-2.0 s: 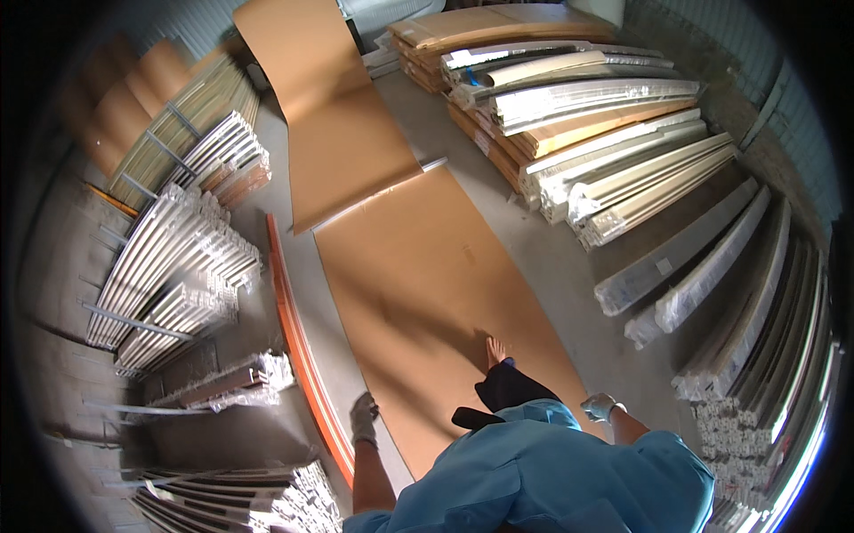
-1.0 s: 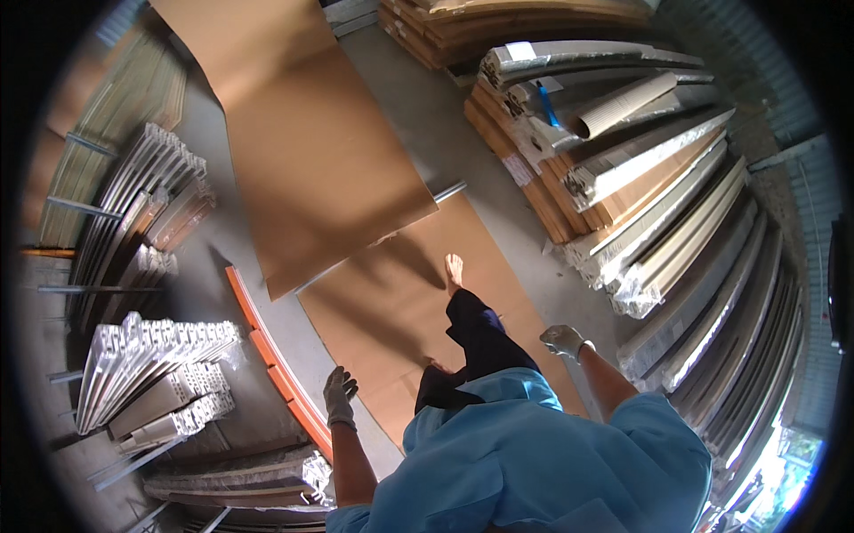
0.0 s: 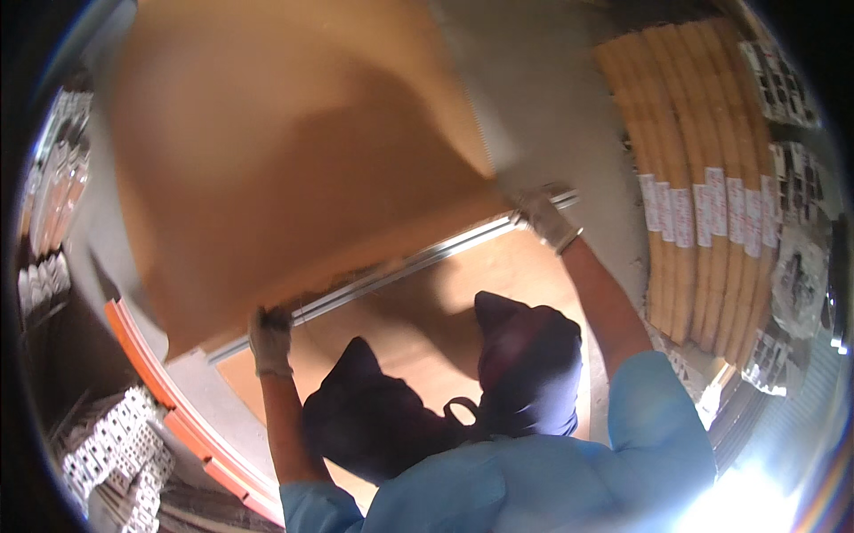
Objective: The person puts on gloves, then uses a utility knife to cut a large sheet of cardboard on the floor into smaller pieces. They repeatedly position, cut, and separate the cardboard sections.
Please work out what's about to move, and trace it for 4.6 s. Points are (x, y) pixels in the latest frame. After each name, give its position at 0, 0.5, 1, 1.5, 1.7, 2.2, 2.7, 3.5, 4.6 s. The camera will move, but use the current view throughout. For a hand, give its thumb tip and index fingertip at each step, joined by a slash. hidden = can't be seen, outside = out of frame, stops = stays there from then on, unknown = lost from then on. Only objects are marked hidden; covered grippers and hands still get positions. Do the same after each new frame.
long brown cardboard sheet: (294, 140) (292, 163) (292, 163) (292, 163) (303, 131) (298, 47) (256, 24) hidden hidden
blue utility knife: hidden hidden hidden hidden hidden hidden (830, 225) hidden outside
silver metal straightedge bar: (400, 268) (370, 284) (549, 198) (545, 201) (550, 193) (550, 193) hidden hidden hidden
left hand: (255, 301)/(264, 293) (320, 309)/(310, 292) (322, 296)/(312, 282) (317, 294)/(303, 281) (286, 305)/(281, 294) (250, 302)/(266, 293) (216, 326)/(234, 312) unknown
right hand: (509, 190)/(502, 195) (491, 239)/(484, 212) (493, 237)/(490, 210) (497, 245)/(497, 216) (484, 243)/(487, 213) (615, 204)/(616, 191) (827, 235)/(832, 231) unknown

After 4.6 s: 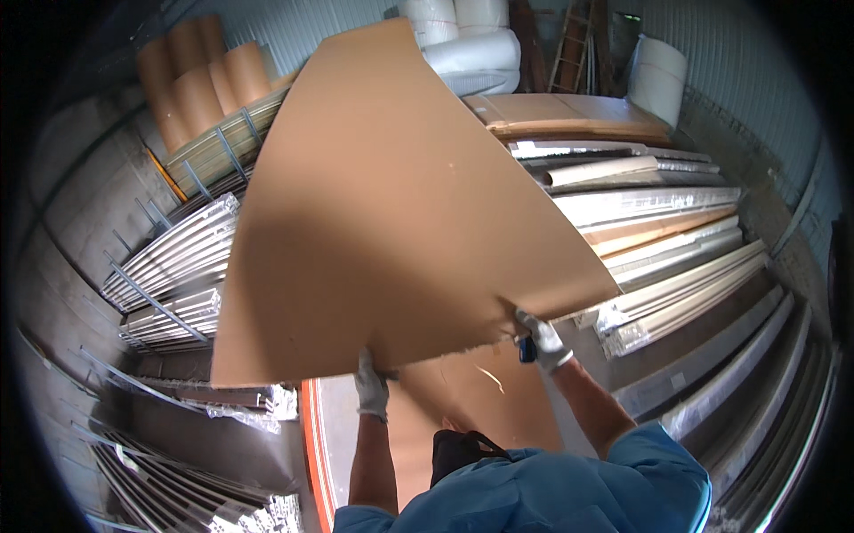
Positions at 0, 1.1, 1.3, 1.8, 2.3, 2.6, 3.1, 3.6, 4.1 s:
long brown cardboard sheet: (394, 200) (417, 397) (420, 436) (451, 522) outside outside outside outside outside
blue utility knife: (526, 348) outside outside outside hidden hidden hidden hidden hidden
left hand: (361, 347)/(371, 339) outside outside outside unknown
right hand: (522, 312)/(509, 308) outside outside outside unknown

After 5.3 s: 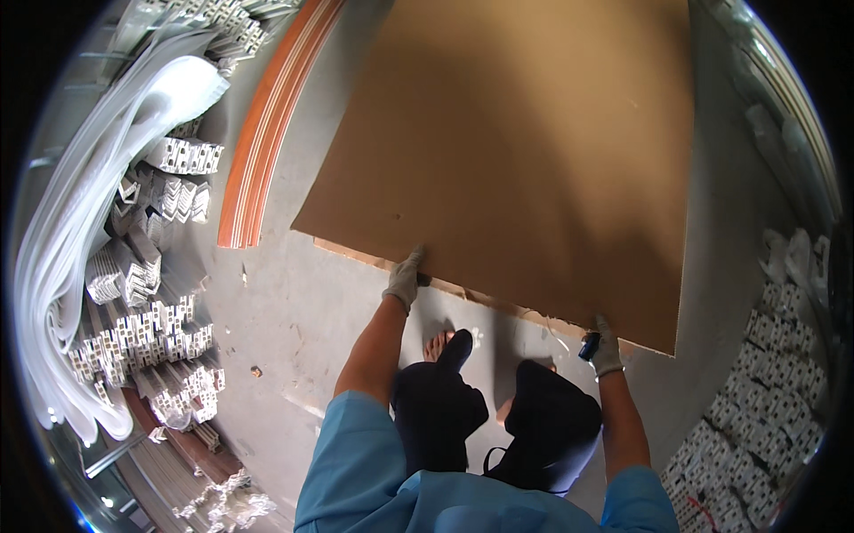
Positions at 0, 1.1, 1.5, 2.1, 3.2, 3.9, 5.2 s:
long brown cardboard sheet: (527, 133) (518, 146) (517, 157) (542, 149) (511, 183) (538, 104) outside
blue utility knife: (590, 346) (575, 339) (590, 352) (616, 375) (647, 341) (641, 341) (758, 137)
left hand: (421, 244)/(427, 254) (425, 257)/(426, 264) (419, 266)/(417, 272) (412, 259)/(413, 271) (409, 275)/(407, 286) (409, 278)/(405, 290) (408, 45)/(414, 89)
right hand: (600, 311)/(596, 314) (585, 315)/(586, 313) (564, 320)/(562, 315) (608, 363)/(605, 372) (634, 338)/(634, 340) (629, 344)/(633, 350) (755, 133)/(757, 146)

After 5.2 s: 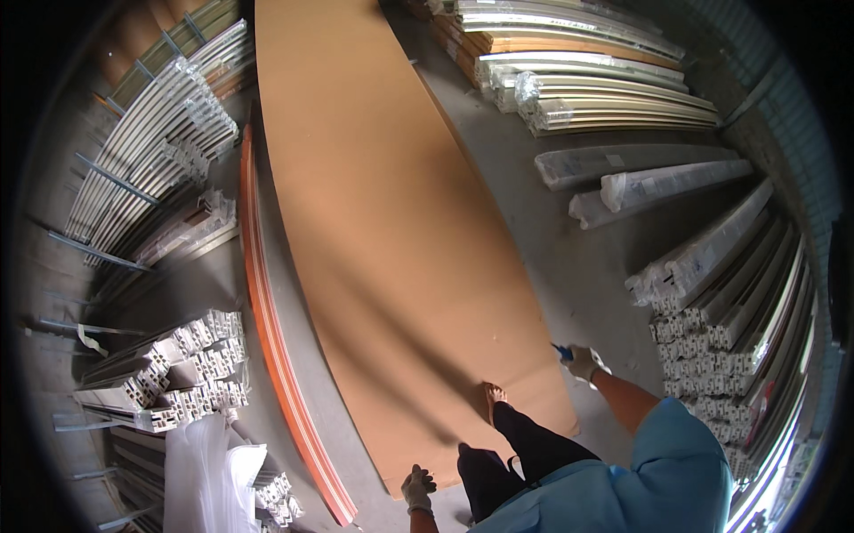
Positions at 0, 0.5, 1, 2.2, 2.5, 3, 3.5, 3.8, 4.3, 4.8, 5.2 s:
long brown cardboard sheet: (380, 213) (380, 213) (380, 213) (397, 191) (390, 203) (394, 194) (401, 196) (406, 201) (410, 194) (391, 158) (375, 140)
blue utility knife: (564, 353) (537, 289) (551, 231) (464, 146) (458, 149) (462, 151) (463, 149) (464, 150) (468, 154) (471, 153) (476, 138)
left hand: (414, 465)/(425, 471) (370, 421)/(380, 432) (363, 279)/(371, 293) (402, 235)/(380, 218) (400, 233)/(376, 218) (404, 231)/(379, 216) (404, 235)/(381, 219) (405, 238)/(382, 223) (409, 239)/(388, 222) (385, 206)/(374, 182) (384, 205)/(376, 182)
right hand: (560, 361)/(566, 354) (531, 296)/(537, 293) (546, 234)/(551, 237) (457, 147)/(460, 150) (453, 152)/(457, 155) (459, 154)/(462, 157) (460, 153)/(463, 156) (461, 153)/(464, 156) (465, 157)/(468, 160) (465, 156)/(472, 158) (473, 140)/(480, 140)

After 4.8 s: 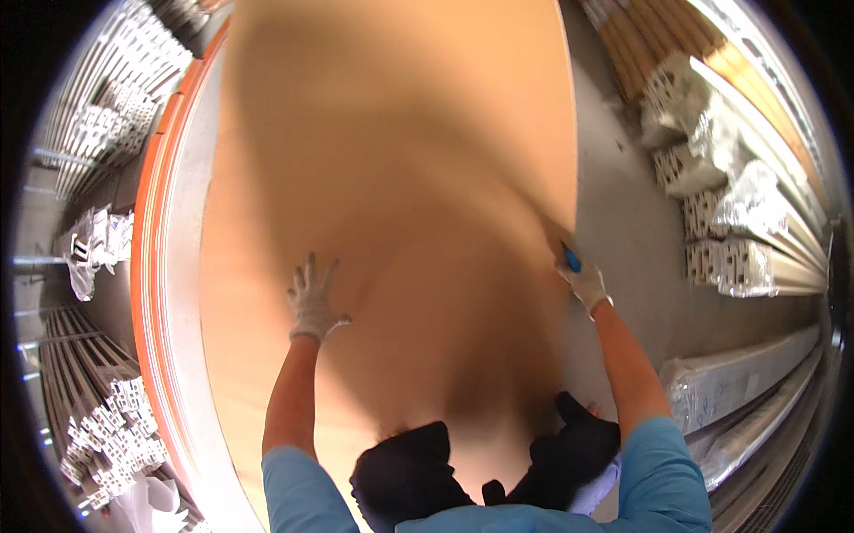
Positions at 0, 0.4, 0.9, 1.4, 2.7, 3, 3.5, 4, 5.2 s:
long brown cardboard sheet: (394, 200) (370, 144) (370, 144) (391, 51) outside (387, 5) (392, 51) (400, 49) (400, 49)
blue utility knife: (571, 259) (602, 247) (550, 143) outside outside (556, 19) (500, 10) (492, 93) (526, 28)
left hand: (346, 320)/(334, 263) (344, 318)/(343, 255) (335, 301)/(343, 260) (335, 303)/(333, 270) (361, 75)/(362, 48) (364, 73)/(366, 45) (389, 61)/(390, 38) (369, 76)/(366, 56) (286, 121)/(278, 99)
right hand: (556, 264)/(565, 265) (594, 253)/(607, 253) (540, 140)/(553, 136) outside outside (541, 15)/(546, 15) (489, 8)/(500, 8) (479, 93)/(490, 95) (514, 29)/(523, 34)

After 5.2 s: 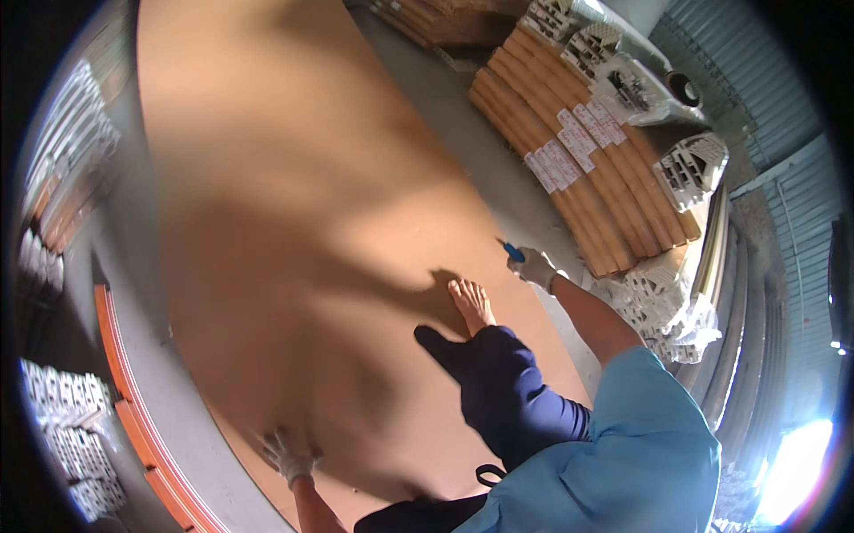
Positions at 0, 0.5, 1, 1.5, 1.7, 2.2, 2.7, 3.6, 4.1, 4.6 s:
blue utility knife: (514, 253) (477, 158) (397, 205) (369, 210) (335, 217) (236, 260) (205, 287) (187, 325) (260, 278) (278, 264)
left hand: (318, 453)/(276, 428) (294, 401)/(263, 380) (273, 339)/(252, 323) (266, 318)/(242, 308) (243, 318)/(218, 312) (195, 334)/(185, 338) (195, 336)/(185, 340) (193, 337)/(187, 337) (186, 339)/(184, 341) (216, 328)/(201, 320)
right hand: (506, 263)/(510, 260) (469, 163)/(472, 165) (403, 215)/(398, 200) (373, 224)/(369, 209) (339, 232)/(338, 217) (240, 268)/(238, 258) (207, 287)/(207, 284) (204, 315)/(191, 312) (284, 265)/(260, 263) (293, 260)/(282, 252)

